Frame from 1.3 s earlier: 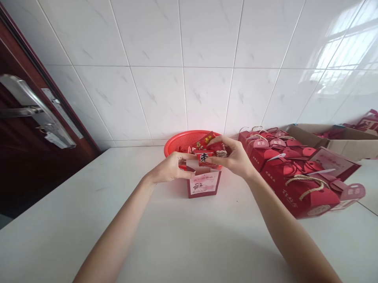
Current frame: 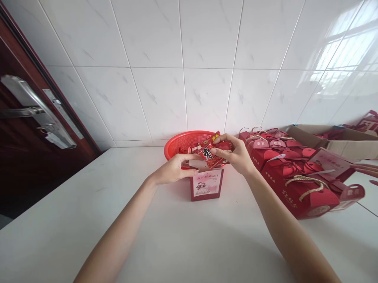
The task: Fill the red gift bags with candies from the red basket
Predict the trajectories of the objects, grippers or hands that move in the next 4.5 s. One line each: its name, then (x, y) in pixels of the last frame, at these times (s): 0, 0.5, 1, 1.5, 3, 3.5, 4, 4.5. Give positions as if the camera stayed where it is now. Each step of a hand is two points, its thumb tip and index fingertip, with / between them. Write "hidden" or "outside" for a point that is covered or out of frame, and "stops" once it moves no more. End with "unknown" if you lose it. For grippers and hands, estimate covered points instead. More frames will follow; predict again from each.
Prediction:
bunch of red wrapped candies: (214, 150) (214, 150) (211, 154) (216, 150) (207, 154) (208, 159) (212, 157) (209, 159)
right hand: (210, 151)/(216, 146) (209, 152)/(215, 146) (205, 161)/(210, 154) (216, 139)/(215, 148) (208, 151)/(214, 161) (208, 156)/(214, 167) (218, 142)/(215, 148) (214, 154)/(217, 157)

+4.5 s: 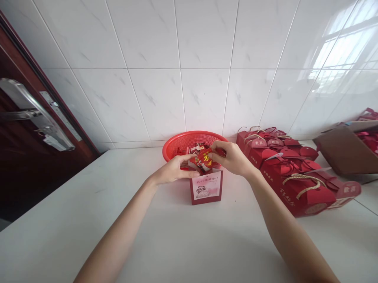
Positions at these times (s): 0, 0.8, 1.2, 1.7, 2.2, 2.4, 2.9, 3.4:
red gift bag with pink wedding picture: (206, 186) (213, 193) (214, 191) (212, 184) (207, 173) (207, 173) (209, 174) (208, 178)
bunch of red wrapped candies: (207, 159) (236, 167) (237, 170) (234, 157) (231, 156) (228, 155) (228, 154) (231, 157)
left hand: (202, 174)/(206, 160) (205, 205)/(216, 169) (207, 199)/(218, 170) (206, 178)/(208, 156) (195, 154)/(190, 136) (194, 151)/(187, 135) (198, 155)/(195, 143) (196, 158)/(199, 156)
right hand: (211, 154)/(215, 157) (223, 177)/(221, 174) (226, 181)/(224, 178) (218, 157)/(220, 157) (218, 158)/(213, 151) (215, 159)/(210, 151) (215, 158)/(220, 154) (217, 150)/(215, 153)

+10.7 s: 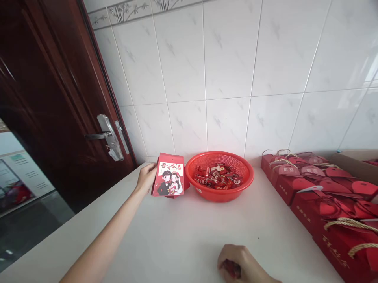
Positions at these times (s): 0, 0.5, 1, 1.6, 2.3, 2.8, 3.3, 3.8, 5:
red gift bag with cartoon couple: (169, 177) (207, 204) (227, 252) (206, 257) (213, 252) (230, 242) (233, 245) stops
red gift bag with folded top: (172, 196) (177, 179) (174, 183) stops
bunch of red wrapped candies: (232, 269) hidden hidden (243, 233) (251, 221) (267, 226) (264, 229) (258, 232) (260, 229)
left hand: (165, 165)/(163, 168) (200, 185)/(203, 186) (235, 228)/(244, 212) (232, 214)/(236, 216) (232, 215)/(232, 214) (223, 202)/(217, 214) (222, 200)/(215, 215) (206, 179)/(206, 179) (208, 190)/(207, 183)
right hand: (226, 278)/(220, 276) (226, 229)/(227, 234) (232, 225)/(232, 224) (233, 238)/(233, 233) (239, 220)/(240, 214) (250, 217)/(249, 225) (256, 203)/(247, 211) (250, 202)/(243, 213) (255, 200)/(252, 217)

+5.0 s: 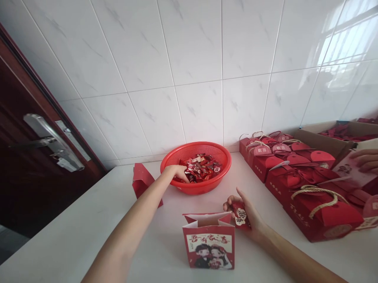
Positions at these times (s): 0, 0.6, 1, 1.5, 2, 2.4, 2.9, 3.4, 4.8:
bunch of red wrapped candies: (239, 214) (238, 214) (234, 213) (232, 210) (231, 210) (231, 210) (234, 209) (234, 208) (231, 209)
small red wrapped candy: hidden hidden (190, 161) (190, 159) (191, 158) (197, 160) (233, 195) hidden hidden
left hand: (188, 186)/(187, 178) (190, 181)/(191, 178) (194, 167)/(196, 158) (193, 166)/(196, 154) (195, 165)/(197, 157) (206, 165)/(205, 156) (232, 188)/(240, 189) (227, 192)/(236, 199) (198, 185)/(201, 179)
right hand: (233, 187)/(232, 204) (233, 200)/(233, 203) (226, 197)/(229, 204) (226, 193)/(226, 202) (228, 194)/(225, 200) (228, 193)/(225, 199) (235, 186)/(223, 194) (231, 187)/(224, 196) (228, 188)/(220, 201)

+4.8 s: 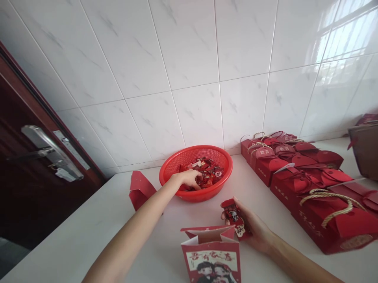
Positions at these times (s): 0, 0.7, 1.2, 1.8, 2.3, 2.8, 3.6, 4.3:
left hand: (199, 192)/(202, 185) (196, 169)/(201, 172) (203, 180)/(207, 176) (196, 185)/(205, 180) (198, 172)/(203, 172) (188, 168)/(194, 166) (188, 179)/(186, 179) unknown

